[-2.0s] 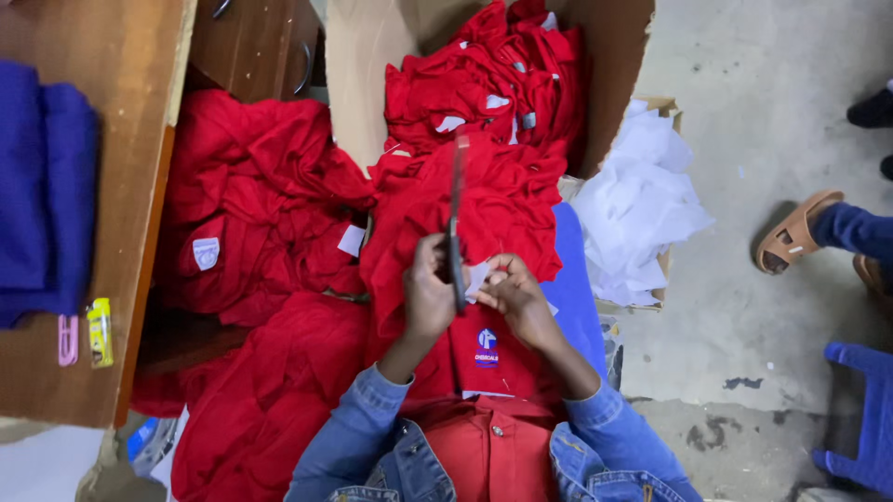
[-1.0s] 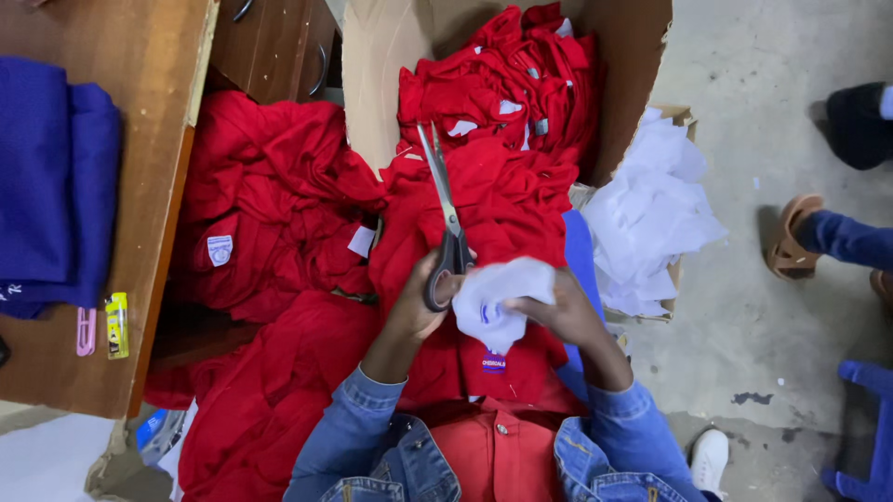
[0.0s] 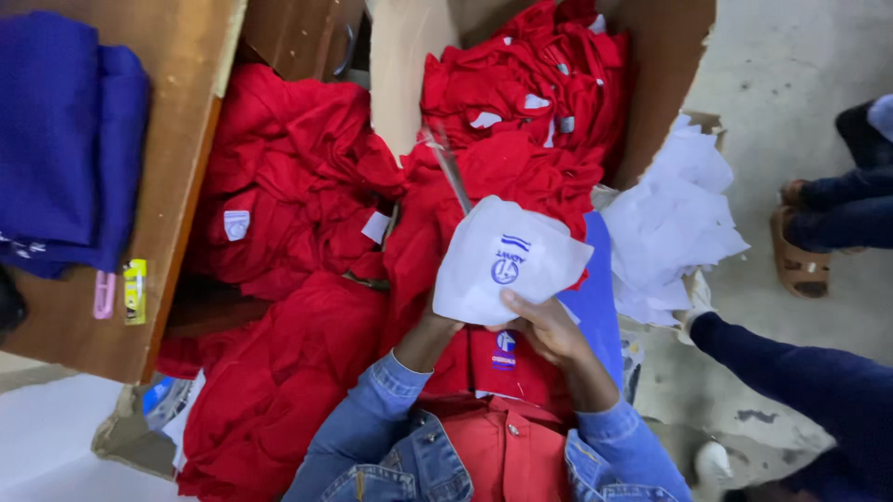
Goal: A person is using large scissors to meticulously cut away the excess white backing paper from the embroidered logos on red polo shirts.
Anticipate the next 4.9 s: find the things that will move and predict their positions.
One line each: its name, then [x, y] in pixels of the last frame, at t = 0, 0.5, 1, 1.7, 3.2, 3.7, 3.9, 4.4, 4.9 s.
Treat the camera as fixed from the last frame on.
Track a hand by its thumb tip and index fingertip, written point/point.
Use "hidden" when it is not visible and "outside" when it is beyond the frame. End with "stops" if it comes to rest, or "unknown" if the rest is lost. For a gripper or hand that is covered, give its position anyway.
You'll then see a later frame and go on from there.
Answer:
large black-handled scissors: [455, 181] [499, 223] [502, 219] [470, 353] [490, 309] [487, 300] [481, 301] [444, 310] [455, 313]
red polo shirt: [481, 202] [484, 222] [479, 219] [482, 227] [480, 225] [475, 223] [480, 226] [488, 208] [480, 201]
white backing paper: [508, 261] [542, 245] [544, 252] [567, 208] [533, 262] [527, 270] [524, 277] [521, 272] [520, 248]
left hand: [464, 236]/[480, 230] [511, 303]/[499, 249] [522, 266]/[499, 240] [445, 393]/[459, 375] [471, 357]/[465, 306] [485, 346]/[480, 333] [477, 347]/[470, 323] [389, 335]/[406, 289] [435, 367]/[425, 306]
right hand: [502, 293]/[502, 277] [491, 292]/[528, 273] [501, 298]/[526, 273] [574, 190]/[563, 183] [529, 276]/[524, 289] [518, 284]/[521, 310] [533, 282]/[530, 290] [508, 255]/[512, 256] [513, 254]/[510, 236]

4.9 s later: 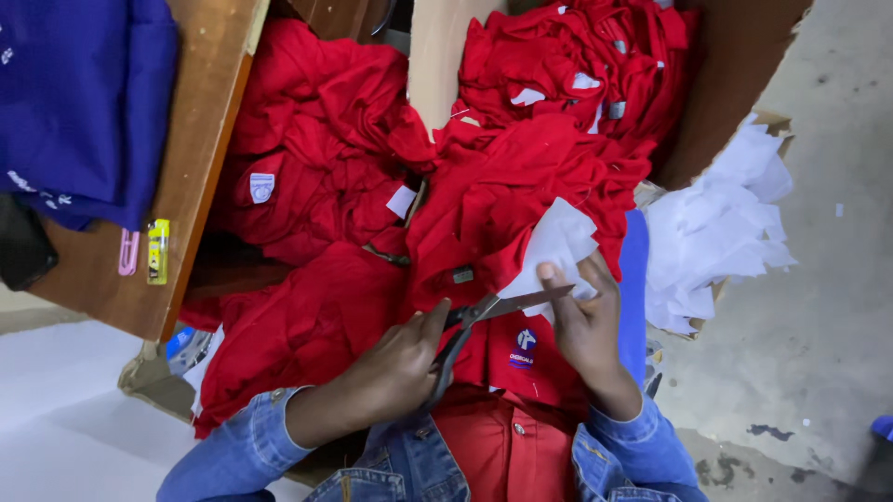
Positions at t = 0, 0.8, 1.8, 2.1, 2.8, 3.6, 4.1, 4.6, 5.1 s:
large black-handled scissors: [474, 312] [477, 318] [468, 326] [463, 325] [474, 322] [450, 314] [442, 335] [450, 328] [584, 173]
white backing paper: [554, 258] [543, 277] [564, 273] [560, 279] [555, 310] [549, 337] [536, 338] [505, 351] [555, 328]
left hand: [448, 367]/[443, 302] [454, 360]/[457, 338] [438, 379]/[445, 318] [436, 378]/[442, 335] [442, 355]/[449, 322] [386, 318]/[413, 281] [381, 381]/[406, 316] [384, 383]/[408, 345] [569, 235]/[547, 166]
right hand: [546, 265]/[544, 243] [535, 291]/[524, 283] [560, 283]/[560, 270] [549, 297]/[552, 301] [538, 327]/[544, 326] [628, 271]/[532, 284] [520, 314]/[531, 300] [490, 328]/[492, 319] [547, 327]/[537, 319]

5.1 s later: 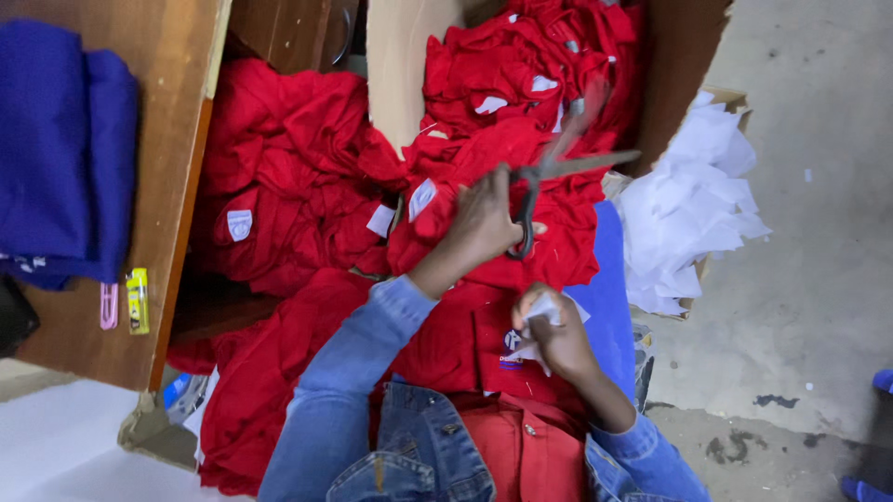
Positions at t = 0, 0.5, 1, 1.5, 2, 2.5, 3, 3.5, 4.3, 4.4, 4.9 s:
large black-handled scissors: [544, 170] [179, 248] [87, 494] [442, 288] [452, 296] [484, 310] [396, 265] [456, 260] [492, 232] [539, 202] [427, 231]
red polo shirt: [488, 209] [357, 242] [266, 453] [286, 385] stops
white backing paper: [537, 323] [549, 269] [532, 223] [700, 237] hidden hidden hidden hidden hidden hidden hidden
red polo shirt: [467, 342] [467, 342] [467, 342] [467, 342] [467, 342] [467, 342] [533, 259] [515, 256] [510, 235] [508, 204] [514, 222]
white backing paper: hidden hidden hidden hidden hidden hidden [503, 325] [523, 308] [551, 333] [559, 278] [510, 288]
left hand: [538, 231]/[509, 168] [285, 308]/[237, 258] outside/[88, 465] [446, 342]/[448, 313] [458, 351]/[459, 324] [481, 363]/[481, 329] [434, 338]/[429, 298] [506, 300]/[477, 268] [510, 268]/[490, 238] [517, 270]/[501, 241] [456, 276]/[450, 251]
right hand: [527, 323]/[516, 317] [512, 281]/[524, 237] [513, 221]/[530, 246] [762, 202]/[754, 212] [533, 384]/[526, 340] [510, 384]/[504, 330] [549, 306]/[540, 298] [538, 293]/[528, 288] [535, 292]/[528, 294] [544, 284]/[535, 280] [553, 276]/[546, 262]

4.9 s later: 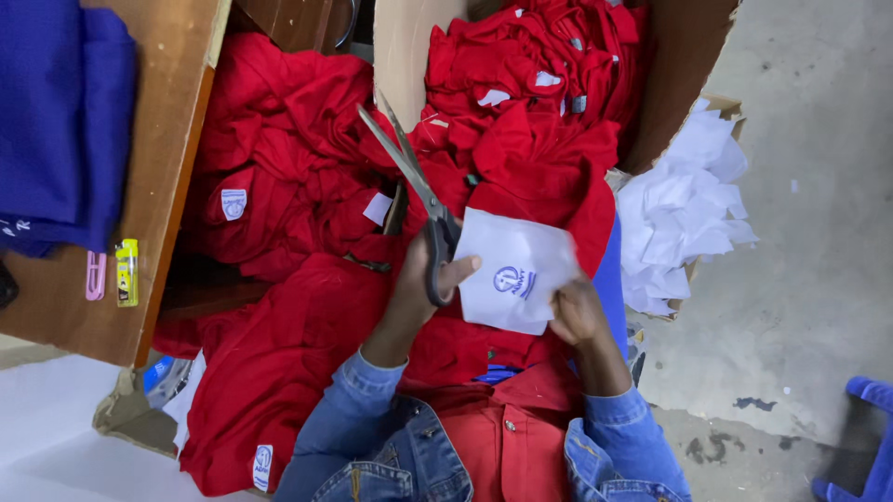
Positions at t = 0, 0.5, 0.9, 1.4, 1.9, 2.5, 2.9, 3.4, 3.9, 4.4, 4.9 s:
large black-handled scissors: [434, 209] [487, 231] [511, 276] [487, 274] [462, 341] [479, 329] [481, 325] [454, 331] [462, 347] [463, 342] [467, 340]
red polo shirt: [537, 188] [542, 211] [535, 198] [514, 205] [510, 204] [512, 213] [515, 211] [519, 202] [514, 203] [504, 211] [501, 214]
white backing paper: [513, 272] [515, 266] [566, 265] [579, 244] [567, 243] [548, 273] [538, 285] [531, 302] [562, 276] [533, 296] [523, 321]
left hand: [462, 256]/[456, 231] [521, 286]/[500, 244] [521, 325]/[517, 291] [480, 320]/[479, 295] [443, 390]/[455, 350] [471, 370]/[466, 335] [471, 370]/[464, 355] [408, 343]/[422, 309] [435, 392]/[438, 332] [448, 390]/[444, 345] [446, 379]/[444, 366]
right hand: [556, 262]/[550, 248] [474, 326]/[515, 274] [577, 300]/[578, 283] [568, 279]/[580, 260] [557, 293]/[555, 267] [525, 309]/[527, 304] [511, 328]/[549, 310] [524, 284]/[518, 276] [559, 275]/[559, 292] [527, 302]/[525, 315] [511, 333]/[529, 360]

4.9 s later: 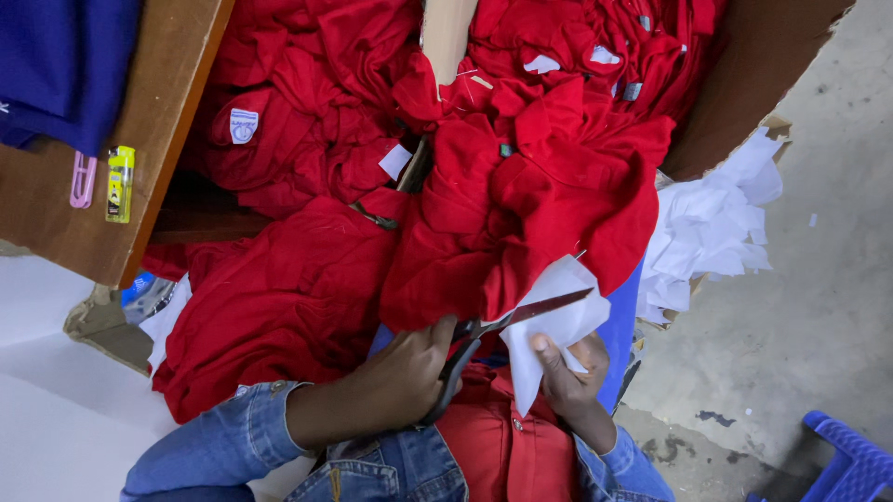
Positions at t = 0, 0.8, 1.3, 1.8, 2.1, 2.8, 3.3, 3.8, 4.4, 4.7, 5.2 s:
large black-handled scissors: [484, 329] [475, 328] [484, 344] [493, 335] [504, 336] [465, 339] [467, 352] [456, 359] [462, 322] [547, 237] [450, 168]
red polo shirt: [551, 202] [558, 204] [564, 217] [565, 211] [566, 212] [566, 215] [561, 214] [556, 216] [556, 223] [569, 222] [521, 224]
white backing paper: [553, 323] [555, 326] [631, 315] [588, 322] [574, 329] [573, 351] [544, 361] [535, 368] [497, 385] [516, 355] [555, 345]
left hand: [456, 365]/[455, 351] [418, 345]/[446, 303] [443, 381]/[463, 340] [462, 371]/[471, 334] [464, 373]/[477, 330] [401, 353]/[434, 311] [415, 401]/[445, 344] [413, 387]/[417, 379] [432, 376]/[434, 352] [541, 293]/[528, 223] [434, 238]/[437, 183]
right hand: [538, 334]/[550, 364] [574, 326]/[557, 314] [637, 315]/[621, 312] [587, 323]/[578, 326] [570, 332]/[561, 330] [575, 315]/[562, 321] [546, 342]/[540, 342] [536, 355]/[533, 360] [501, 375]/[494, 371] [509, 340]/[507, 334] [548, 328]/[544, 325]

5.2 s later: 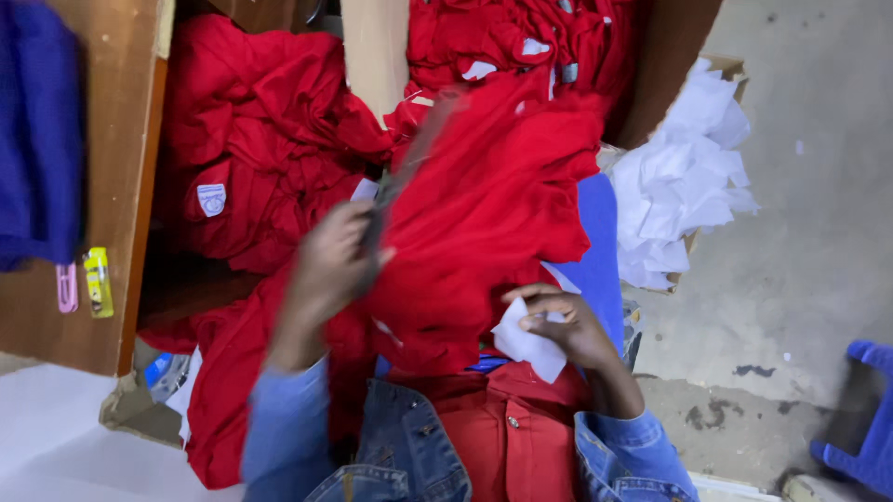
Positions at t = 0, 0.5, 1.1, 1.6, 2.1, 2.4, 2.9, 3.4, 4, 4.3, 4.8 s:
large black-handled scissors: [386, 195] [81, 492] [426, 230] [409, 211] [445, 232] [517, 290] [446, 239] [429, 210] [475, 211] [492, 189] [487, 166]
red polo shirt: [474, 230] [233, 406] [270, 355] stops
white backing paper: [530, 339] [583, 232] [690, 187] hidden hidden hidden hidden hidden hidden hidden hidden
red polo shirt: hidden [476, 228] [476, 228] [493, 213] [471, 233] [468, 233] [482, 227] [482, 221] [477, 207] [460, 203] [436, 216]
white backing paper: hidden hidden hidden hidden [470, 259] [515, 285] [514, 296] [556, 308] [532, 236] [530, 226] [527, 191]
left hand: [387, 263]/[379, 211] [53, 464]/[62, 469] [441, 271]/[417, 242] [441, 255]/[422, 225] [466, 293]/[451, 255] [518, 347]/[508, 288] [484, 287]/[466, 263] [468, 256]/[456, 229] [509, 244]/[490, 222] [480, 215]/[488, 207] [508, 203]/[503, 191]
right hand: [517, 325]/[514, 322] [595, 219]/[599, 219] [702, 160]/[708, 182] [562, 196]/[561, 204] [501, 304]/[492, 303] [534, 284]/[515, 273] [541, 292]/[525, 285] [569, 269]/[558, 240] [525, 241]/[557, 212] [527, 230]/[533, 211] [514, 218]/[533, 199]

